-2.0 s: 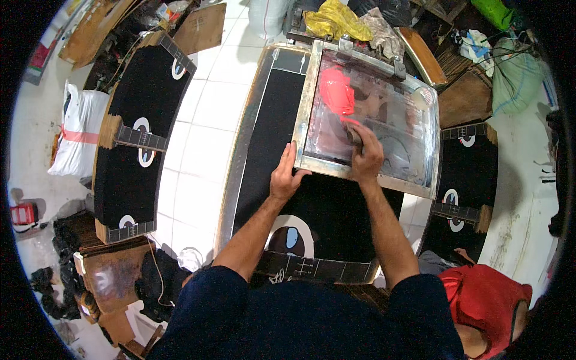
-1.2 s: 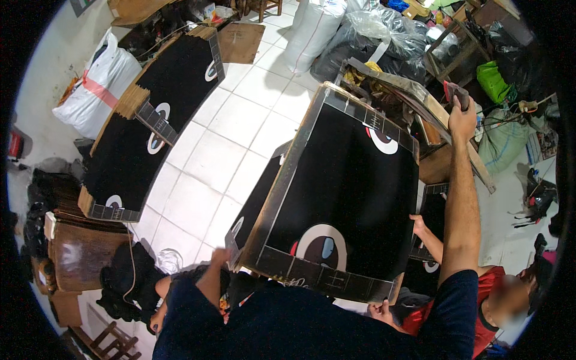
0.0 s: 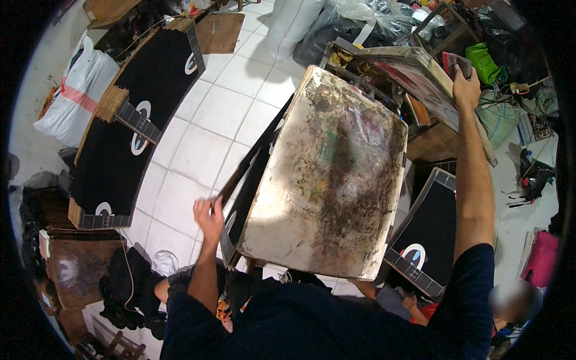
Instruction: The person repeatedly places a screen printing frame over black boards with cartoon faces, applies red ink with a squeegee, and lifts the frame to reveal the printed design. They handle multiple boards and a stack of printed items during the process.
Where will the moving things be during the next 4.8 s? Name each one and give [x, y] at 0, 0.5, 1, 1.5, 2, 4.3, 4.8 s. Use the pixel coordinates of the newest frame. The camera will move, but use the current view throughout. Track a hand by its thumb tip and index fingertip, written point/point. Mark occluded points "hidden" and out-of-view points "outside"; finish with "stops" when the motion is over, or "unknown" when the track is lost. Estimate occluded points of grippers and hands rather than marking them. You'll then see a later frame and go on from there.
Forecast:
screen printing frame: [423, 90] [436, 95] [436, 101] [438, 98] [436, 96] hidden hidden
small squeegee: [457, 65] [447, 55] [442, 49] [447, 52] hidden hidden hidden
black board with cartoon faces: [255, 155] [260, 151] [311, 180] [295, 166] [327, 170] [331, 186] [329, 185]
left hand: [217, 200]/[216, 200] [244, 151]/[242, 151] [371, 272]/[380, 264] [202, 210]/[190, 215] [217, 206]/[224, 218] [248, 232]/[229, 216] [247, 230]/[226, 216]
right hand: [457, 64]/[464, 66] [448, 59]/[454, 55] [440, 59]/[446, 55] [450, 60]/[457, 55] [458, 63]/[464, 62] unknown

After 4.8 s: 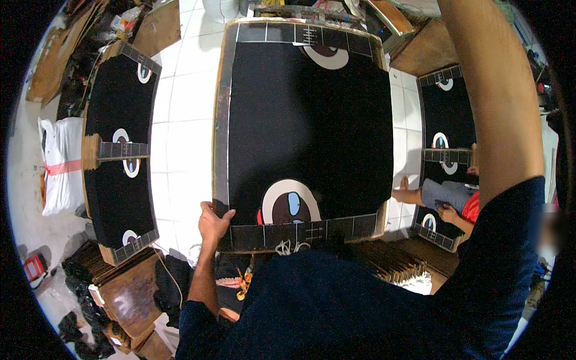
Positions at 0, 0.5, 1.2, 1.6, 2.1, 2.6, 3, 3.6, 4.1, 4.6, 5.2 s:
screen printing frame: hidden outside [342, 74] [339, 70] [332, 67] [331, 66] [330, 67] [332, 65] [343, 69] [375, 10] outside
small squeegee: hidden hidden [337, 56] [312, 29] [311, 51] [316, 63] [315, 49] [313, 55] [329, 86] outside outside
left hand: [232, 212]/[210, 205] [251, 125]/[230, 111] [289, 144]/[268, 114] [288, 142]/[268, 114] [289, 145]/[270, 114] [292, 141]/[269, 112] [292, 135]/[271, 110] [292, 137]/[272, 111] [296, 128]/[278, 104] [218, 107]/[198, 100] [243, 222]/[240, 221]

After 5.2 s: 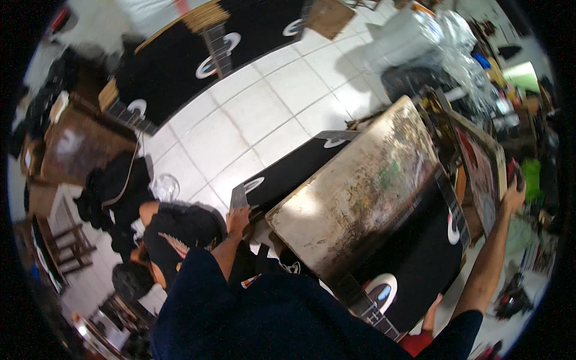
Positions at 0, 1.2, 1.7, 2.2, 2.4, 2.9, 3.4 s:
screen printing frame: [475, 171] hidden hidden [490, 178] [495, 184] [495, 194] [498, 180]
small squeegee: [515, 174] hidden hidden hidden [520, 161] [517, 161] hidden
black board with cartoon faces: [290, 171] [350, 191] [338, 190] [353, 172] [373, 195] [365, 210] [364, 206]
left hand: [250, 211]/[247, 207] [409, 269]/[414, 267] [279, 201]/[262, 190] [232, 167]/[230, 180] [263, 167]/[259, 180] [274, 182]/[264, 191] [290, 199]/[271, 183]

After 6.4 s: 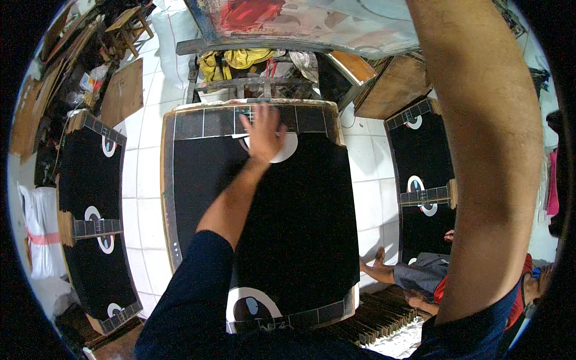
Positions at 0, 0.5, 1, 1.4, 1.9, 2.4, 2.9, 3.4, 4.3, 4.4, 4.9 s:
screen printing frame: hidden hidden [308, 22] [301, 30] [303, 166] [287, 159] [280, 158] [284, 158] [278, 161] [279, 161] [283, 178]
small squeegee: hidden hidden hidden hidden [297, 174] [244, 125] [252, 138] [261, 151] [251, 136] [262, 155] [280, 202]
left hand: [289, 131]/[280, 112] [344, 180]/[341, 157] [351, 259]/[360, 238] [347, 278]/[357, 262] [190, 220]/[213, 198] [247, 245]/[213, 224] [246, 246]/[216, 225] [248, 238]/[211, 219] [247, 240]/[215, 222] [247, 239]/[215, 222] [245, 234]/[209, 215]

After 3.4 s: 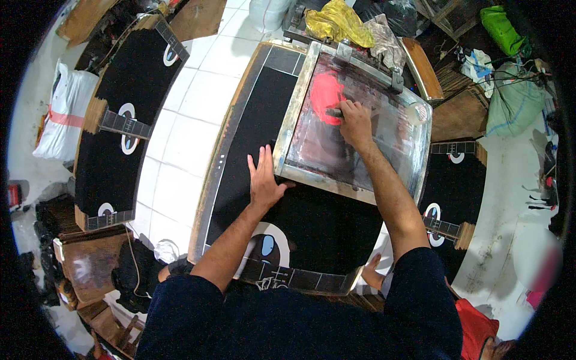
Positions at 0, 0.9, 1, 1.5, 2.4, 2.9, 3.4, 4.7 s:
screen printing frame: [353, 124] [350, 124] [351, 124] [366, 132] [404, 54] [397, 47] [399, 51] [433, 73]
small squeegee: [336, 110] [332, 93] [336, 114] [354, 151] [459, 25] [463, 28] [459, 17] outside
black board with cartoon faces: hidden hidden hidden hidden [231, 184] [234, 178] [204, 158] [276, 158]
left hand: [290, 180]/[268, 147] [290, 181]/[271, 151] [291, 180]/[272, 151] [302, 170]/[283, 137] [221, 239]/[221, 237] [211, 244]/[206, 235] [172, 193]/[172, 195] [179, 224]/[174, 227]
right hand: [344, 116]/[339, 108] [339, 102]/[334, 90] [343, 119]/[336, 106] [358, 160]/[361, 146] [460, 27]/[470, 26] [464, 28]/[477, 29] [459, 17]/[470, 15] [437, 5]/[452, 1]

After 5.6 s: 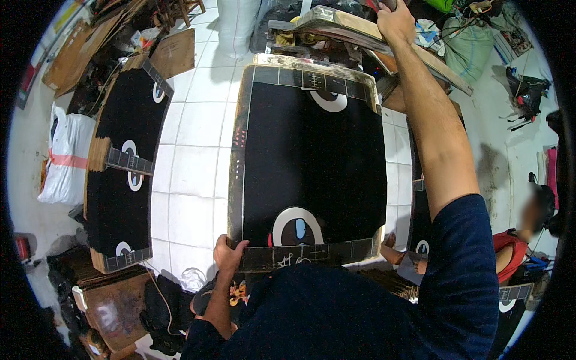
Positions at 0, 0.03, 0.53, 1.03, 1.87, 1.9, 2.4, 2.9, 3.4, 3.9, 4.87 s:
screen printing frame: [378, 40] [379, 40] [383, 42] [380, 34] [352, 104] [349, 105] [338, 102] [337, 102] [333, 103] [331, 103] [354, 88]
small squeegee: [387, 4] [387, 4] hidden hidden [344, 106] [342, 104] [307, 75] [306, 74] [320, 93] [316, 81] [354, 86]
left hand: [246, 241]/[230, 240] [245, 241]/[230, 240] [244, 232]/[226, 231] [242, 229]/[220, 225] [280, 128]/[297, 132] [280, 134]/[294, 140] [299, 165]/[280, 136] [299, 166]/[281, 137] [303, 157]/[284, 132] [303, 159]/[285, 135] [315, 121]/[293, 92]
right hand: [384, 7]/[389, 1] [384, 5]/outside outside outside [345, 108]/[348, 98] [343, 108]/[345, 98] [315, 76]/[309, 72] [315, 76]/[308, 68] [326, 92]/[322, 85] [319, 84]/[315, 74] [357, 92]/[356, 82]

